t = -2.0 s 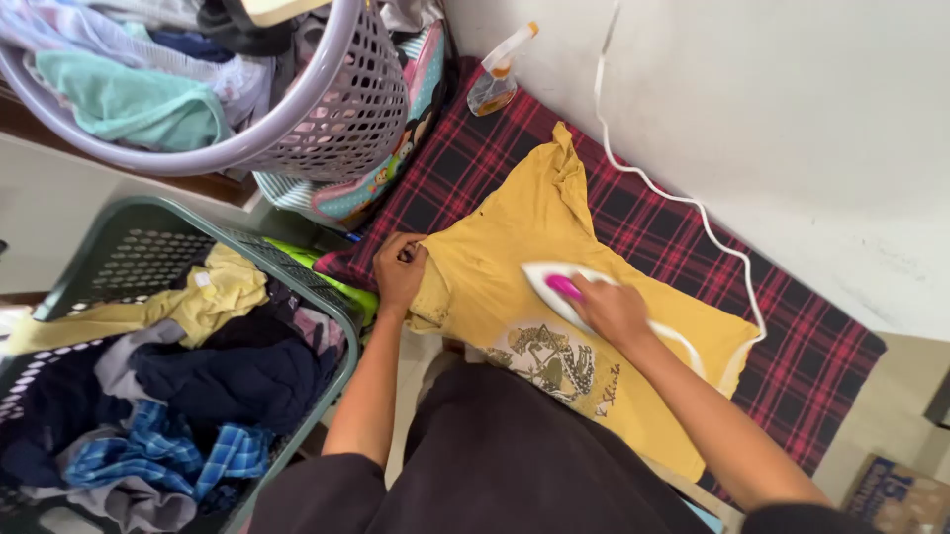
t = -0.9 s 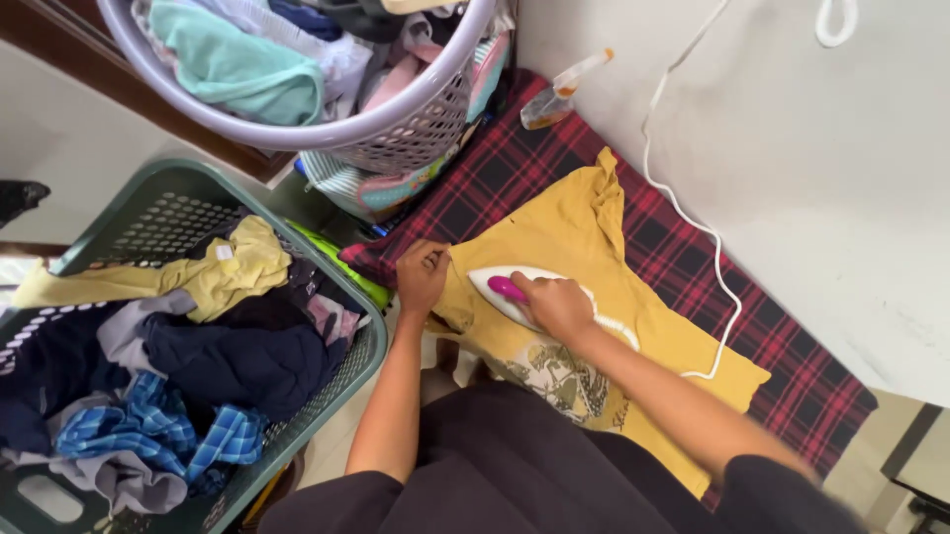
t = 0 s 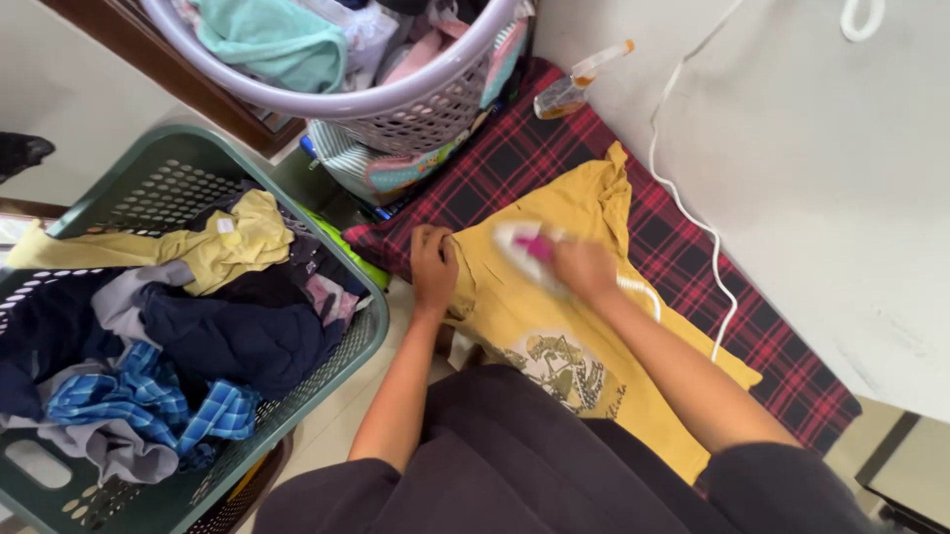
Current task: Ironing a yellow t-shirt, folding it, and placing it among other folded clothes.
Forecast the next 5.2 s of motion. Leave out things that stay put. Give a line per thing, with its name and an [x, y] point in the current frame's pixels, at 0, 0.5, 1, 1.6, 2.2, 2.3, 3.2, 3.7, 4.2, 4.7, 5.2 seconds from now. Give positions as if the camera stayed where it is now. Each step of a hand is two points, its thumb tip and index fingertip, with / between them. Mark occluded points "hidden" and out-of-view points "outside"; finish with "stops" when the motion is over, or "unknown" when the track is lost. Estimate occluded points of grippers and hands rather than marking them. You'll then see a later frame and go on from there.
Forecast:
white and pink iron: [536, 255] [541, 264] [534, 247] [548, 293] [550, 230] [536, 260] [607, 319] [663, 307] [715, 377] [667, 347] [711, 410]
yellow t-shirt: [582, 314] [589, 317] [591, 306] [598, 294] [584, 316] [583, 315] [590, 307] [586, 317] [618, 340] [614, 340] [610, 331]
left hand: [455, 242]/[454, 238] [481, 310]/[475, 312] [477, 311]/[469, 314] [477, 234]/[475, 233] [470, 239]/[467, 232] [468, 238]/[465, 230] [463, 230]/[461, 224] [551, 231]/[565, 219] [635, 261]/[634, 254] [637, 256]/[635, 249] [635, 246]/[633, 241]
right hand: [540, 252]/[544, 237] [537, 258]/[549, 245] [530, 238]/[540, 221] [559, 288]/[542, 275] [539, 226]/[547, 207] [537, 255]/[538, 237] [613, 323]/[600, 310] [656, 294]/[676, 292] [715, 363]/[728, 362] [664, 342]/[665, 327] [709, 410]/[723, 415]

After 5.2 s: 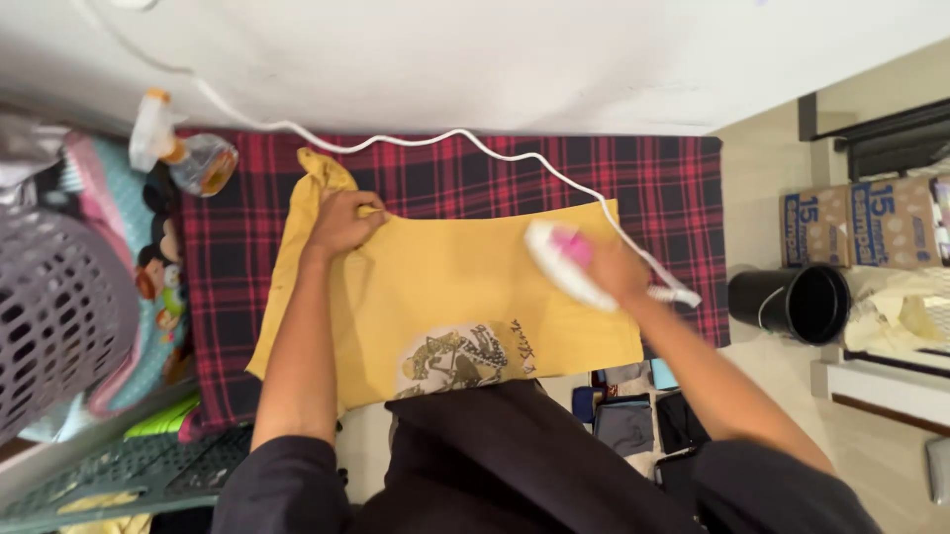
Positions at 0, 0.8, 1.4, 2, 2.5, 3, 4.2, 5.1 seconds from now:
white and pink iron: [572, 263] [591, 220] [535, 301] [616, 325] [585, 265] [508, 260] [380, 343] [455, 303]
yellow t-shirt: [445, 294] [444, 296] [444, 296] [444, 296] [444, 296] [444, 296] [413, 319] [427, 300]
left hand: [385, 219]/[382, 214] [460, 272]/[470, 251] [411, 259]/[407, 221] [419, 267]/[415, 231] [483, 276]/[491, 244] [387, 302]/[378, 266] [248, 381]/[240, 392] [280, 265]/[270, 260]
right hand: [569, 266]/[583, 255] [579, 217]/[594, 195] [535, 308]/[518, 295] [606, 332]/[595, 322] [590, 267]/[590, 253] [517, 262]/[503, 258] [380, 332]/[357, 332] [467, 306]/[444, 304]

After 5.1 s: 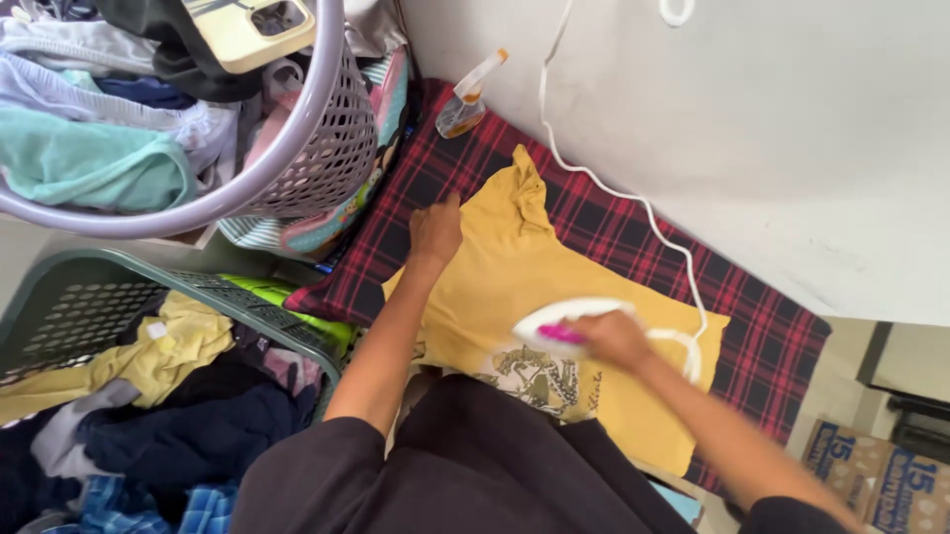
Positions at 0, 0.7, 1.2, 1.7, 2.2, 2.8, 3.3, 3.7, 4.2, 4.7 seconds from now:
white and pink iron: [572, 328] [502, 270] [463, 300] [478, 320] [491, 333] [548, 299] [656, 301] [709, 395] [679, 362] [837, 359]
left hand: [459, 213]/[454, 205] [427, 247]/[406, 235] [381, 286]/[376, 285] [387, 301]/[378, 296] [427, 359]/[420, 361] [420, 359]/[412, 360] [545, 324]/[555, 299] [582, 286]/[590, 254] [603, 296]/[610, 265] [576, 288]/[585, 273]
right hand: [579, 337]/[562, 323] [496, 271]/[507, 258] [475, 297]/[457, 277] [466, 327]/[472, 308] [493, 344]/[479, 325] [552, 301]/[561, 295] [643, 297]/[660, 288] [709, 392]/[713, 372] [679, 359]/[689, 351] [826, 367]/[844, 361]

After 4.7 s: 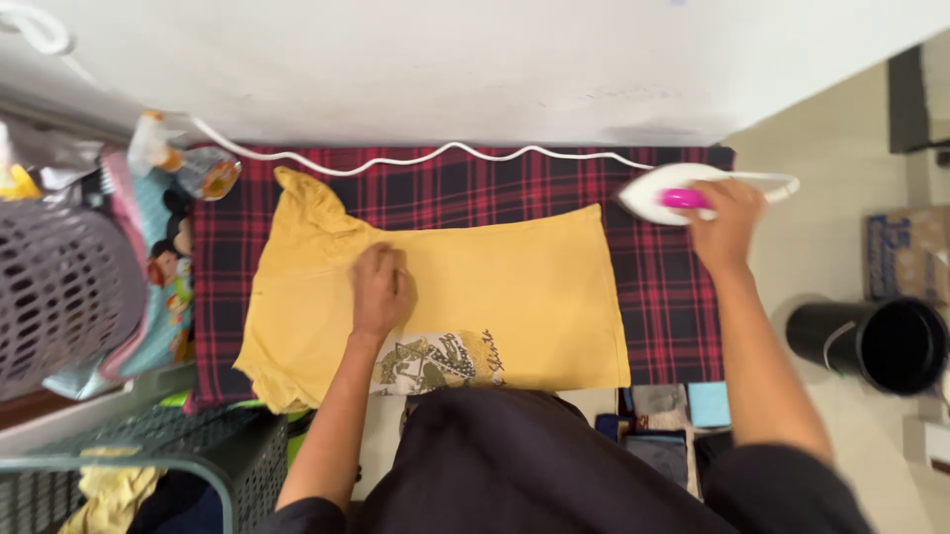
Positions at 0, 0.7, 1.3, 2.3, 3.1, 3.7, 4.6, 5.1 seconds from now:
white and pink iron: [675, 196] [701, 204] stops
yellow t-shirt: [430, 304] [430, 304] [447, 340] [423, 198] [459, 278] [456, 274] [455, 286] [444, 291]
left hand: [399, 273]/[399, 253] [320, 236]/[310, 205] [247, 342]/[242, 327] [48, 362]/[50, 354] [323, 475]/[328, 457] [298, 410]/[305, 408] [278, 354]/[235, 355] [253, 304]/[242, 304]
right hand: [677, 207]/[689, 192] [636, 245]/[653, 245] [650, 317]/[655, 293] [775, 282]/[782, 268] [627, 397]/[647, 387] [628, 376]/[629, 379] [640, 367]/[652, 370] [640, 314]/[654, 312]

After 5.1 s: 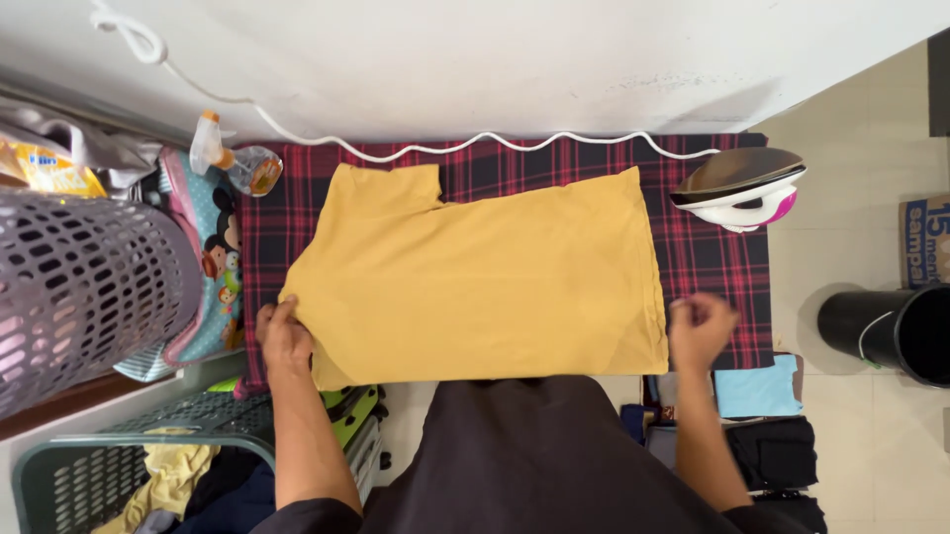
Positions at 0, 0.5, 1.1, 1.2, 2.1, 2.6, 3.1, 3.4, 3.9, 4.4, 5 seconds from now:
white and pink iron: [739, 188] [743, 179] [757, 154] stops
left hand: [297, 298]/[286, 298] [347, 257]/[329, 236] [427, 208]/[429, 199] [425, 208]/[419, 197] [394, 163]/[390, 165] [395, 158]/[395, 154] [328, 212]/[303, 214] [299, 205]/[285, 206] [545, 190]/[572, 181] [630, 188]/[631, 174] [571, 287]/[569, 260]
right hand: [678, 301]/[694, 300] [742, 209]/[779, 184] [640, 196]/[643, 180] [634, 191]/[635, 176] [655, 186]/[657, 176] [664, 188]/[667, 185] [640, 251]/[649, 241] [642, 265]/[652, 254] [645, 345]/[662, 347] [673, 361]/[685, 361] [591, 315]/[616, 286]

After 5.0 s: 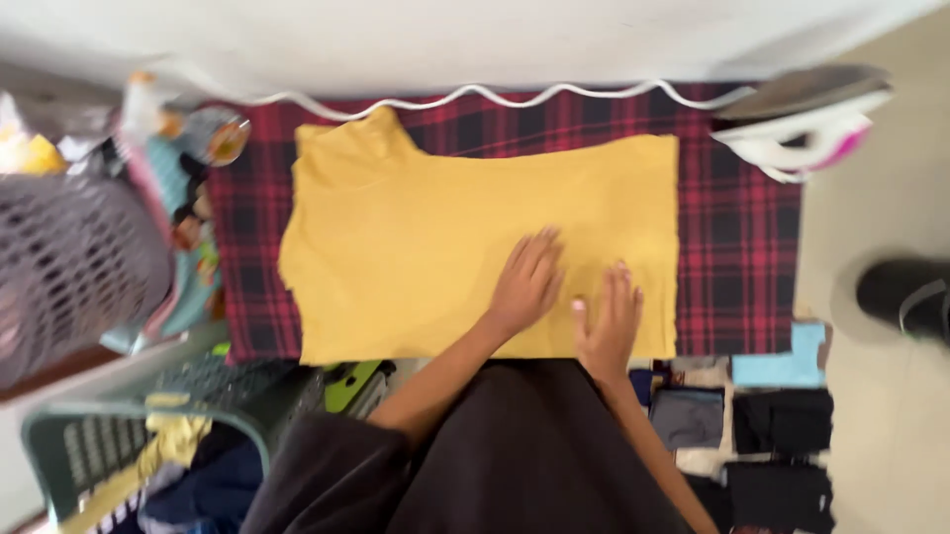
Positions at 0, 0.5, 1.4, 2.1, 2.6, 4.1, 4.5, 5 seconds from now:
white and pink iron: [799, 123] [799, 123] [496, 281] [333, 219] [288, 251] [299, 323] [280, 303] [306, 301]
yellow t-shirt: [478, 249] [478, 249] [456, 255] [432, 261] [424, 251] [434, 253] [443, 252] [450, 246]
left hand: [559, 271]/[558, 242] [430, 281]/[415, 241] [264, 258]/[241, 267] [256, 273]/[248, 274] [257, 277]/[247, 275] [253, 271]/[255, 280] stops
right hand: [579, 301]/[609, 271] [550, 282]/[564, 238] [512, 276]/[502, 259] [340, 213]/[353, 184] [303, 231]/[306, 205] [328, 307]/[322, 295] [302, 282]/[301, 261] [325, 284]/[324, 258]

